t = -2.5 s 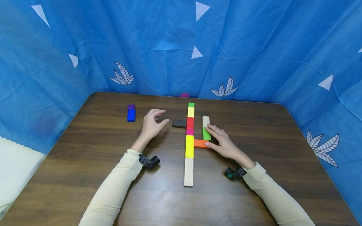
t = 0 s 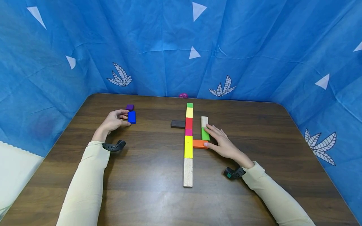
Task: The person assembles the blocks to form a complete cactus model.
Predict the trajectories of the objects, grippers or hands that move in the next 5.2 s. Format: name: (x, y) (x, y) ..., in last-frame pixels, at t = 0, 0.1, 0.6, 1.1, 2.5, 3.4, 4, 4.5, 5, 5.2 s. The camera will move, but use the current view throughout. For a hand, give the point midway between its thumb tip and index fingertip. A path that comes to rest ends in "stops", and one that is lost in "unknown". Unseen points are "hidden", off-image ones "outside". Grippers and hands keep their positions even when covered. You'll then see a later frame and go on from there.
blue rectangular block: (132, 117) (132, 117) (142, 115) (160, 113) (174, 115) stops
left hand: (128, 117) (127, 117) (138, 114) (156, 112) (170, 115) (165, 111) (125, 101) (125, 106) stops

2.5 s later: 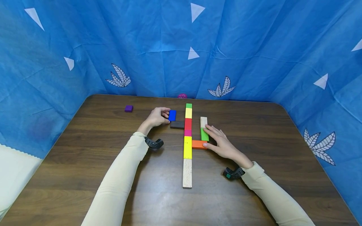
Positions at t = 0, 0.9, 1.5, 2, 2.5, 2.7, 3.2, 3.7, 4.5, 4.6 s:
small purple block: (129, 109) (129, 109) (129, 109) (129, 109) (129, 109) (129, 109) (131, 107) (151, 103) (168, 106) (169, 106)
left hand: (169, 116) (164, 112) (124, 102) (124, 107) (124, 107) (125, 108) (126, 106) (147, 102) (166, 106) (167, 106)

